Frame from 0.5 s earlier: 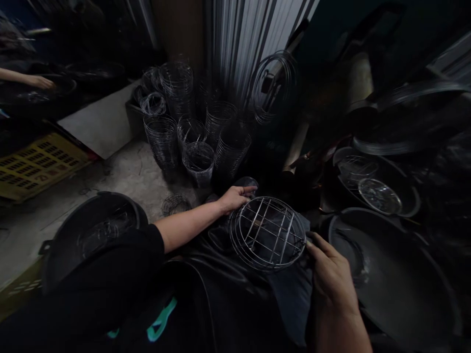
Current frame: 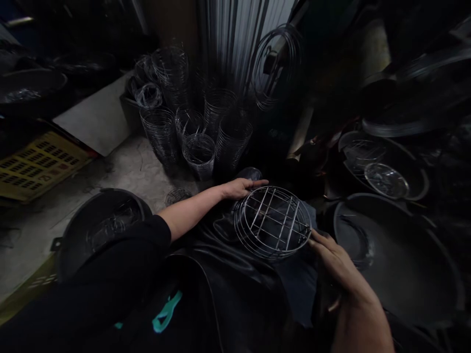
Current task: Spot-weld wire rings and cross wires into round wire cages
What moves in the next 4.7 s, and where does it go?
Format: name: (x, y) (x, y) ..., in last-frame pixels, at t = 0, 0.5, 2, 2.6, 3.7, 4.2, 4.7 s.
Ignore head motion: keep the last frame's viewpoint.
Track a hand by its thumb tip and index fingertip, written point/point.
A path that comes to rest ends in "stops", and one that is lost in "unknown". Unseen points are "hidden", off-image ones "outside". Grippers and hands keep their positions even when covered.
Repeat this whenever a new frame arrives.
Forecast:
round wire cage: (273, 223) (272, 220) (294, 220) (288, 220) (315, 234) (346, 256) hidden
bunch of short wires: hidden hidden hidden hidden (362, 337) (365, 351) (336, 328)
left hand: (258, 201)/(269, 183) (250, 200)/(268, 183) (280, 224)/(305, 194) (270, 224)/(273, 196) (283, 229)/(287, 198) (294, 236)/(304, 203) unknown
right hand: (310, 242)/(303, 228) (289, 247)/(296, 226) (322, 231)/(320, 218) (377, 324)/(363, 320) (367, 328)/(359, 327) (365, 344)/(360, 335) (332, 317)/(332, 313)

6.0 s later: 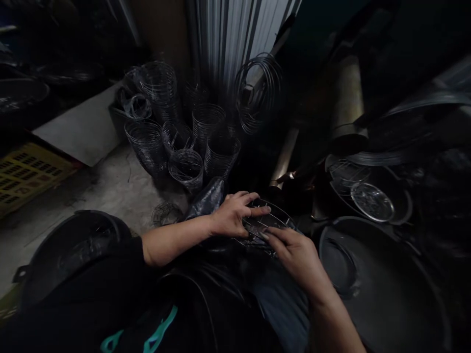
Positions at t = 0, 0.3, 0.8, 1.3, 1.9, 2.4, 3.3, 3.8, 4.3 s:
round wire cage: (265, 226) (266, 216) (280, 198) (286, 189) (284, 182) (280, 184) (278, 201) (286, 190) (283, 185)
bunch of short wires: (259, 233) (265, 230) (278, 215) (283, 199) (308, 184) (269, 225) (269, 215) (282, 199) (287, 188)
left hand: (255, 236)/(269, 210) (260, 229)/(270, 202) (270, 216)/(279, 187) (277, 203)/(283, 174) (279, 188)/(285, 160) (263, 195)/(252, 164) (268, 217)/(269, 174) (277, 203)/(276, 162) (280, 192)/(277, 155)
right hand: (267, 236)/(261, 231) (270, 234)/(264, 222) (282, 217)/(277, 212) (286, 201)/(281, 197) (303, 188)/(308, 179) (271, 231)/(272, 214) (276, 217)/(270, 211) (285, 201)/(280, 196) (291, 189)/(290, 181)

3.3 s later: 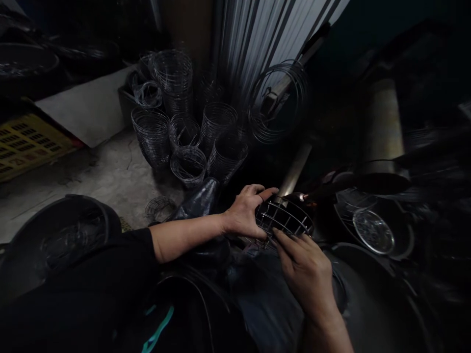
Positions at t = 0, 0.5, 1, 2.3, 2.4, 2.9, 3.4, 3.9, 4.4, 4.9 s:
round wire cage: (283, 223) (294, 211) (291, 205) (276, 232) (279, 229) (293, 212) (293, 205) (290, 198) (270, 228) (283, 224)
bunch of short wires: (272, 236) (288, 220) (295, 209) (268, 247) (271, 244) (284, 224) (291, 208) (291, 229) (254, 248) (275, 239)
left hand: (270, 237)/(278, 190) (282, 223)/(287, 178) (286, 212)/(288, 171) (265, 247)/(271, 200) (268, 245)/(273, 197) (279, 225)/(285, 182) (286, 211)/(287, 173) (283, 209)/(278, 162) (250, 241)/(262, 195) (262, 237)/(273, 194)
right hand: (280, 240)/(273, 231) (292, 224)/(287, 216) (301, 212)/(300, 203) (274, 253)/(269, 237) (278, 251)/(271, 237) (290, 229)/(285, 221) (294, 213)/(292, 207) (289, 237)/(298, 222) (262, 253)/(255, 248) (284, 244)/(276, 235)

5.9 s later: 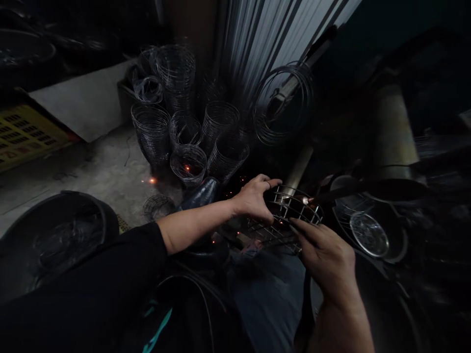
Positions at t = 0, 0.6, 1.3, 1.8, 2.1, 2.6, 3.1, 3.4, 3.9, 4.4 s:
round wire cage: (292, 215) (294, 211) (292, 198) (269, 221) (276, 231) (291, 221) (297, 215) (295, 211) (293, 201) (282, 213)
bunch of short wires: (290, 224) (293, 221) (294, 228) (253, 259) (269, 246) (281, 233) (290, 223) (291, 218) (315, 223) (267, 263)
left hand: (274, 220)/(284, 182) (274, 217)/(284, 179) (276, 208)/(276, 165) (253, 235)/(260, 185) (263, 249)/(271, 197) (276, 233)/(282, 186) (282, 223)/(289, 180) (284, 218)/(288, 177) (292, 205)/(290, 166) (260, 218)/(262, 181)
right hand: (296, 224)/(291, 218) (298, 222)/(291, 214) (286, 236)/(299, 215) (264, 263)/(255, 250) (273, 248)/(267, 236) (289, 237)/(281, 228) (295, 226)/(288, 220) (296, 220)/(290, 213) (311, 227)/(321, 216) (274, 271)/(269, 255)

